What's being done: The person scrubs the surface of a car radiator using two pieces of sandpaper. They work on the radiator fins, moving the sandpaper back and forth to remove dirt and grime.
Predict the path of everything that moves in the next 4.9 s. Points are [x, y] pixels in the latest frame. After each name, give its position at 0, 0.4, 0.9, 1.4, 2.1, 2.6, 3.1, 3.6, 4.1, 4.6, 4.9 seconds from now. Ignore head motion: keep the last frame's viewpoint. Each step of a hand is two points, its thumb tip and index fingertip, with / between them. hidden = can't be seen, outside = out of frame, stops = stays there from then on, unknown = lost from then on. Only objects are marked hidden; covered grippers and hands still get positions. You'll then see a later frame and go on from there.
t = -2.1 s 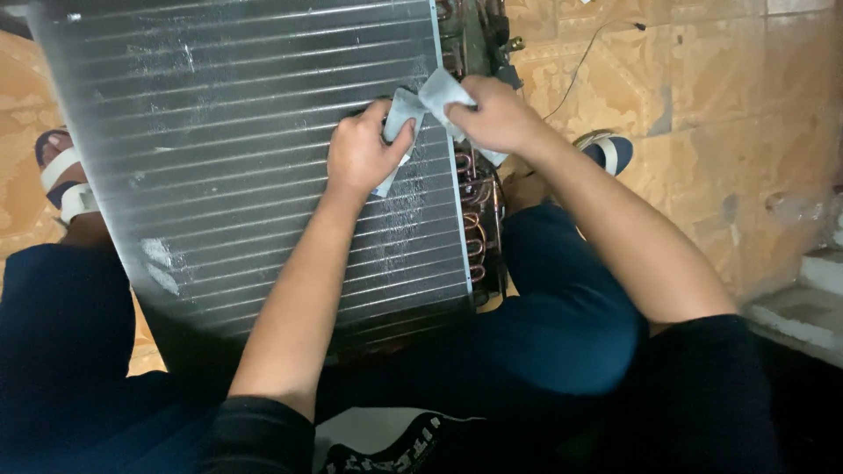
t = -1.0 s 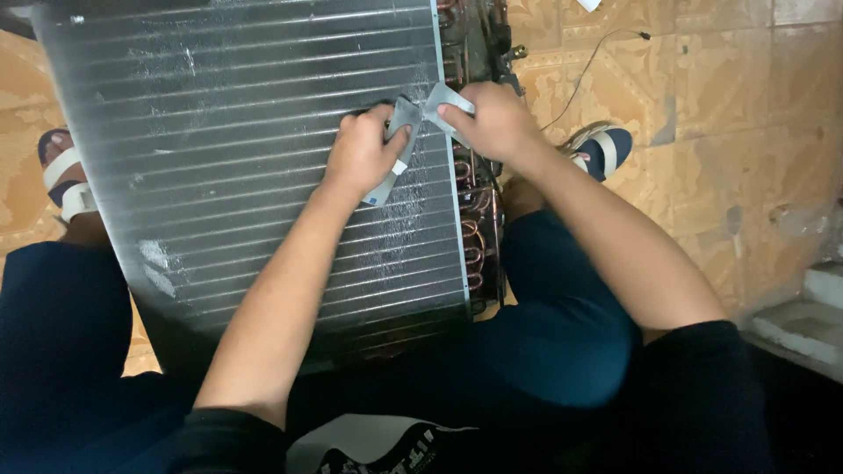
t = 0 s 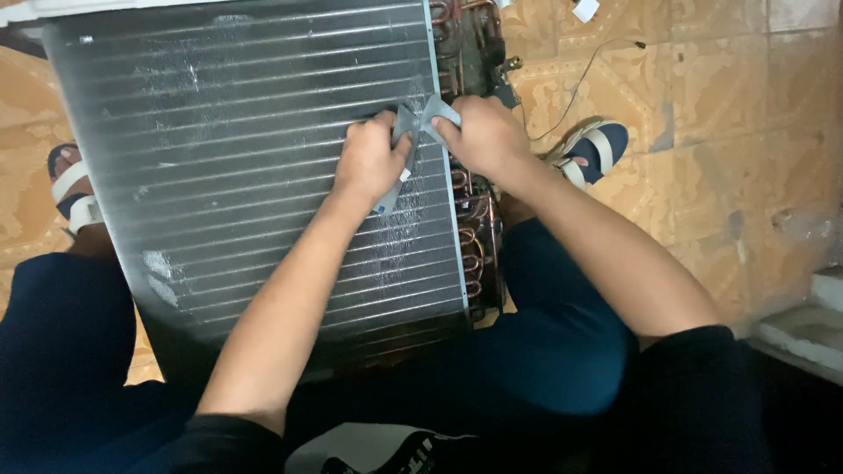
flat grey scrubbing strip: [402, 153] [401, 152] [404, 160] [336, 175] [157, 215] [210, 182] [368, 158] [364, 175] [385, 167] [397, 168] [398, 166]
flat grey scrubbing strip: [444, 118] [442, 114] [441, 110] [447, 126] [466, 149] [448, 132] [436, 124] [436, 150] [436, 146] stops
left hand: [405, 141]/[396, 130] [408, 138]/[397, 125] [413, 138]/[406, 130] [346, 158]/[332, 152] [159, 186]/[175, 175] [226, 184]/[222, 129] [374, 179]/[362, 153] [371, 190]/[355, 170] [391, 179]/[374, 163] [399, 183]/[386, 160] [401, 181]/[388, 155]
right hand: [443, 118]/[459, 133] [445, 119]/[460, 129] [434, 113]/[452, 119] [434, 161]/[450, 118] [471, 180]/[465, 135] [453, 144]/[461, 143] [436, 122]/[450, 129] [430, 153]/[451, 161] [426, 148]/[460, 165] [434, 145]/[463, 163] [434, 147]/[463, 165]

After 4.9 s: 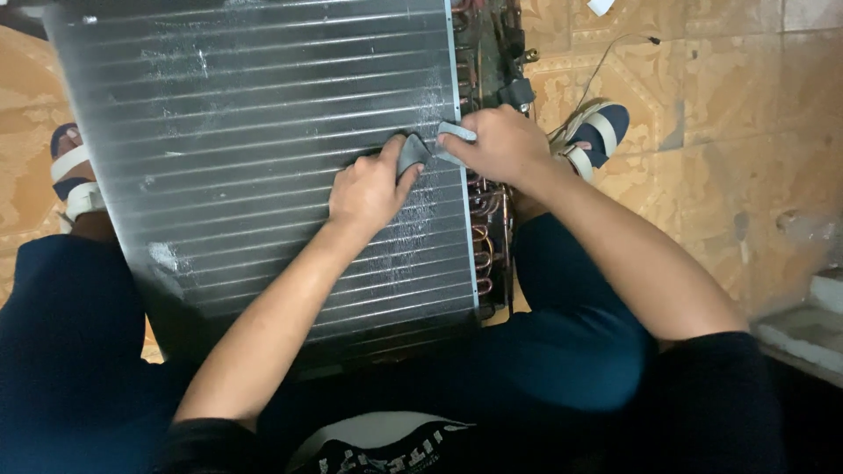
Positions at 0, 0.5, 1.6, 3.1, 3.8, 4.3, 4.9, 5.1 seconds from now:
flat grey scrubbing strip: [410, 157] [418, 152] [418, 150] [414, 139] [414, 142] [384, 129] [407, 127] [406, 126]
flat grey scrubbing strip: [456, 138] [457, 142] [458, 139] [461, 121] [463, 120] [481, 103] [460, 115] [459, 117]
left hand: [412, 173]/[399, 145] [417, 171]/[407, 136] [419, 170]/[407, 138] [420, 150]/[408, 122] [423, 145]/[411, 119] [392, 119]/[378, 93] [418, 131]/[405, 100] [413, 131]/[405, 101]
right hand: [449, 139]/[477, 159] [449, 142]/[478, 162] [454, 140]/[479, 161] [460, 122]/[474, 140] [455, 122]/[476, 142] [470, 99]/[487, 122] [456, 119]/[467, 122] [459, 118]/[467, 122]

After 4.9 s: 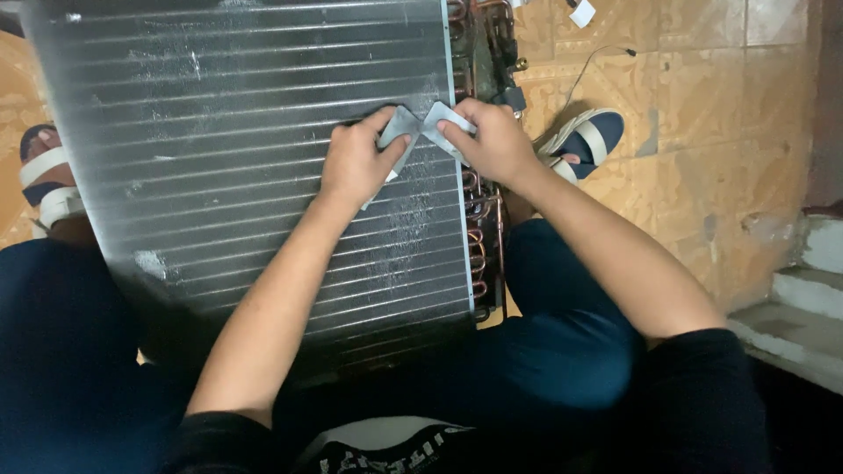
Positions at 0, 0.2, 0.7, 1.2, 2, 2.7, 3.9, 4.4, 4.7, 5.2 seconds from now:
right hand: [445, 129]/[456, 131] [448, 127]/[456, 132] [446, 127]/[455, 123] [446, 127]/[454, 123] [445, 129]/[455, 128] [452, 130]/[456, 124] [458, 116]/[467, 112] [456, 120]/[464, 116] [454, 121]/[460, 118] [451, 122]/[454, 115]

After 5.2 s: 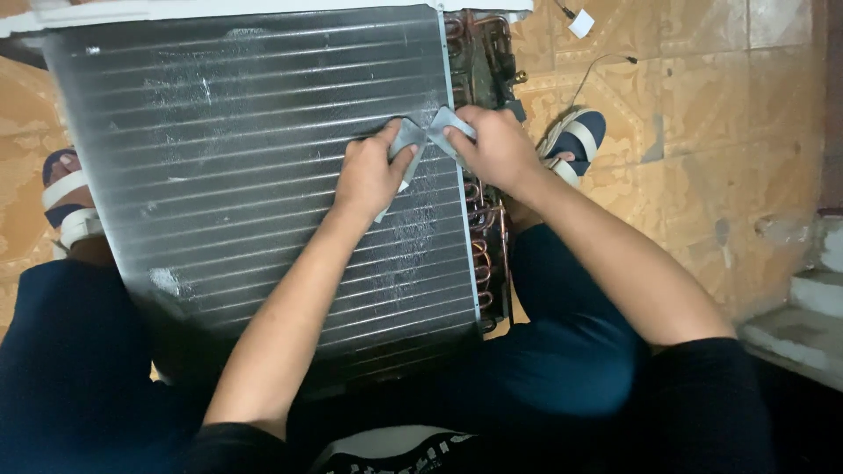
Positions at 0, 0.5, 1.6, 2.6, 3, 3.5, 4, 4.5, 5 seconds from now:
flat grey scrubbing strip: [404, 147] [407, 139] [371, 141] [412, 135] [415, 131] [419, 146] [376, 137] [399, 145] [402, 142]
flat grey scrubbing strip: [450, 130] [443, 128] [462, 110] [463, 113] [463, 112] [458, 114] [464, 103] [449, 114] [445, 110]
left hand: [415, 151]/[400, 126] [415, 151]/[400, 125] [375, 143]/[362, 115] [421, 139]/[411, 109] [422, 137]/[413, 106] [432, 131]/[419, 103] [379, 128]/[366, 93] [401, 136]/[398, 104] [403, 133]/[399, 103]
right hand: [452, 133]/[456, 126] [446, 133]/[450, 128] [461, 111]/[468, 104] [460, 120]/[468, 106] [460, 117]/[466, 103] [454, 119]/[459, 106] [461, 104]/[472, 81] [449, 119]/[453, 105] [447, 118]/[451, 96]

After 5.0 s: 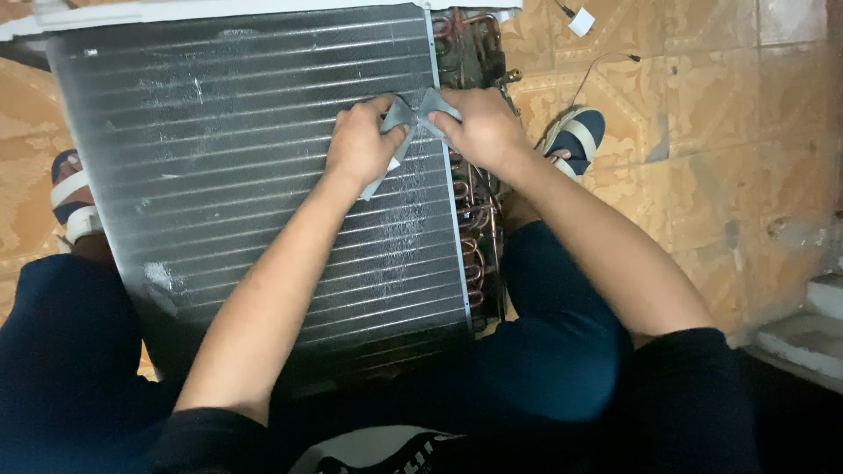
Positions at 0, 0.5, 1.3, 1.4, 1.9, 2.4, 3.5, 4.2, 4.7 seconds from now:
flat grey scrubbing strip: [395, 142] [371, 143] [397, 153] [397, 153] [401, 151] [402, 139] [396, 158] [397, 158] [409, 134]
flat grey scrubbing strip: [436, 109] [455, 112] [446, 124] [446, 125] [442, 126] [439, 127] [445, 128] [439, 130] [436, 124]
left hand: [396, 133]/[392, 104] [374, 133]/[365, 101] [399, 147]/[403, 120] [399, 148]/[401, 120] [402, 148]/[403, 121] [400, 148]/[404, 119] [397, 149]/[403, 125] [399, 149]/[405, 121] [402, 145]/[405, 131]
right hand: [438, 117]/[443, 96] [453, 113]/[451, 107] [446, 132]/[449, 117] [448, 133]/[452, 126] [447, 134]/[450, 122] [446, 134]/[448, 125] [447, 133]/[449, 125] [446, 135]/[445, 129] [442, 135]/[451, 136]

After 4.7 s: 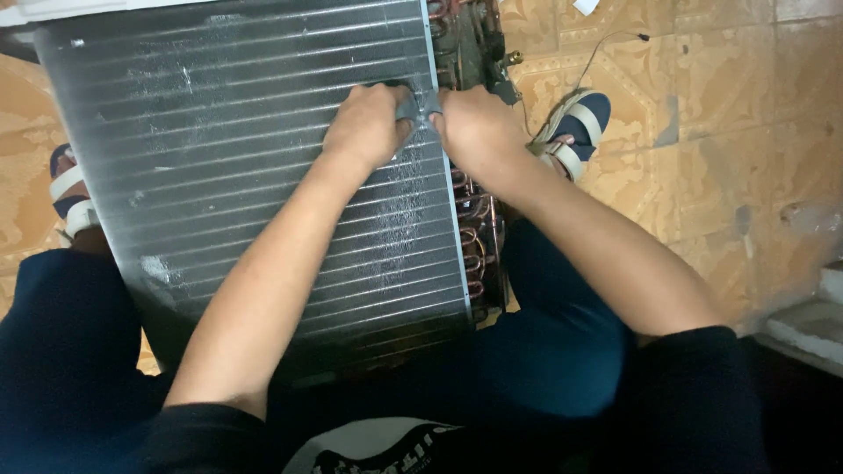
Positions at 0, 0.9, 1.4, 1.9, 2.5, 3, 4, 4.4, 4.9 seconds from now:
flat grey scrubbing strip: [406, 116] [393, 135] [332, 142] [283, 301] [337, 192] [395, 163] [398, 187] stops
flat grey scrubbing strip: [433, 105] [442, 107] [439, 114] [441, 125] [476, 145] [453, 158] [460, 185] [442, 183] [439, 184]
left hand: [398, 128]/[402, 113] [401, 122]/[396, 85] [328, 144]/[318, 118] [275, 330]/[261, 268] [318, 226]/[325, 167] [379, 180]/[390, 156] [394, 203]/[406, 167] [388, 207]/[400, 173] [387, 205]/[392, 176]
right hand: [440, 117]/[450, 118] [444, 108]/[444, 99] [440, 119]/[439, 107] [441, 144]/[451, 137] [479, 164]/[485, 152] [466, 180]/[464, 161] [445, 179]/[458, 186] [437, 191]/[453, 195] [431, 194]/[451, 190]

